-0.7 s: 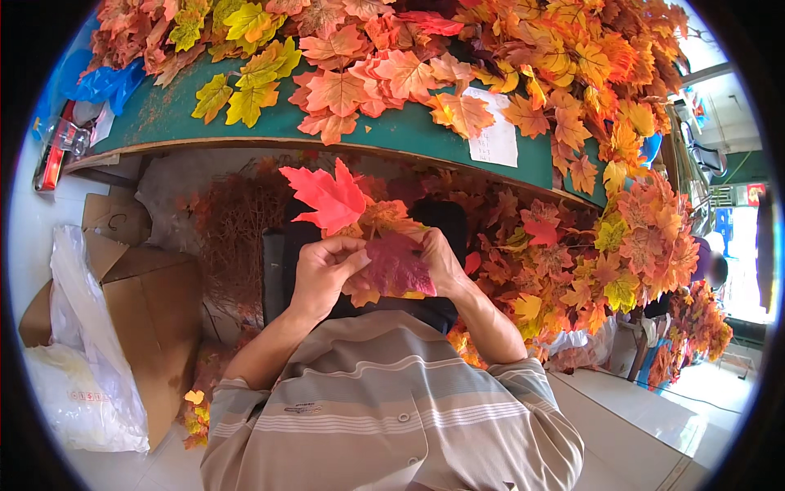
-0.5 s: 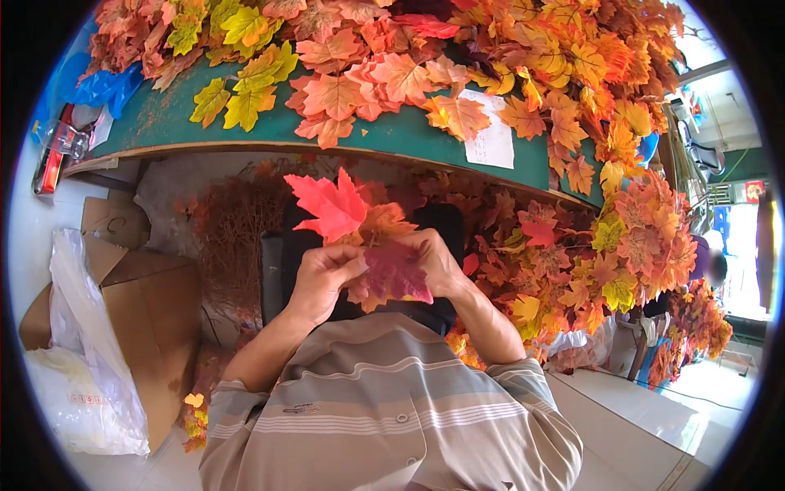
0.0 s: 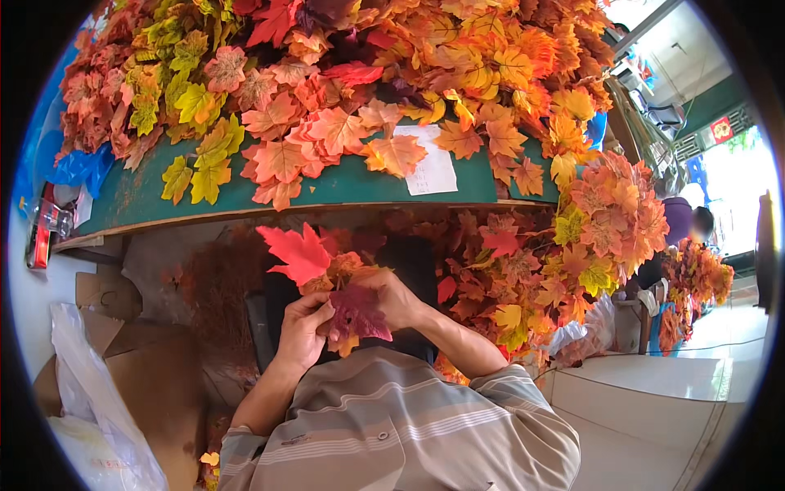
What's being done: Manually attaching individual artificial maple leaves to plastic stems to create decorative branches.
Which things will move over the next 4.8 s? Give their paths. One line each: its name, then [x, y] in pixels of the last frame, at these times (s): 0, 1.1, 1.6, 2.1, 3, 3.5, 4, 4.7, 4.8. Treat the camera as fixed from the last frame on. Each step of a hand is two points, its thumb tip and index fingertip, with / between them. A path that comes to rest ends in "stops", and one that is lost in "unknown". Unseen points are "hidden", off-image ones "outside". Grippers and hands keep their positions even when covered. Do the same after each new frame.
plastic branch with multicolored maple leaves: [334, 282] [346, 265] [338, 279] [347, 268] [323, 267] [325, 265] [320, 264] [311, 254] [309, 258]
salmon-pink artificial maple leaf: [337, 130] [337, 130] [337, 130] [337, 130] [337, 130] [341, 125] [345, 146] [363, 318] [361, 321]
left hand: [328, 301]/[336, 297] [330, 319]/[344, 319] [335, 319]/[348, 324] [335, 299]/[349, 304] [317, 301]/[322, 303] [319, 300]/[325, 300] [308, 297]/[313, 298] [322, 295]/[322, 290] [320, 296]/[320, 292]
right hand: [348, 310]/[344, 302] [362, 275]/[360, 278] [355, 287]/[349, 284] [365, 279]/[362, 279] [368, 99]/[376, 101] [373, 98]/[380, 105] [382, 106]/[386, 118] [343, 305]/[340, 295] [342, 305]/[338, 296]

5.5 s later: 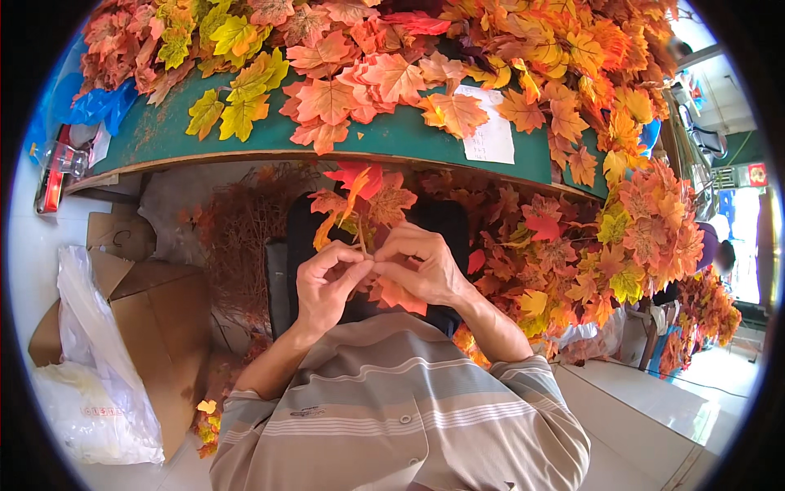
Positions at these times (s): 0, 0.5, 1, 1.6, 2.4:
salmon-pink artificial maple leaf: [397, 292] [392, 272] [397, 274] [388, 248] [386, 241]
left hand: [367, 265]/[365, 261] [362, 266]/[359, 262] [367, 265]/[373, 266] [344, 250]/[349, 249] [341, 244]/[345, 245]
right hand: [381, 268]/[382, 261] [379, 246]/[382, 241] [382, 250]/[388, 244] [562, 99]/[561, 96] [590, 48]/[592, 47]

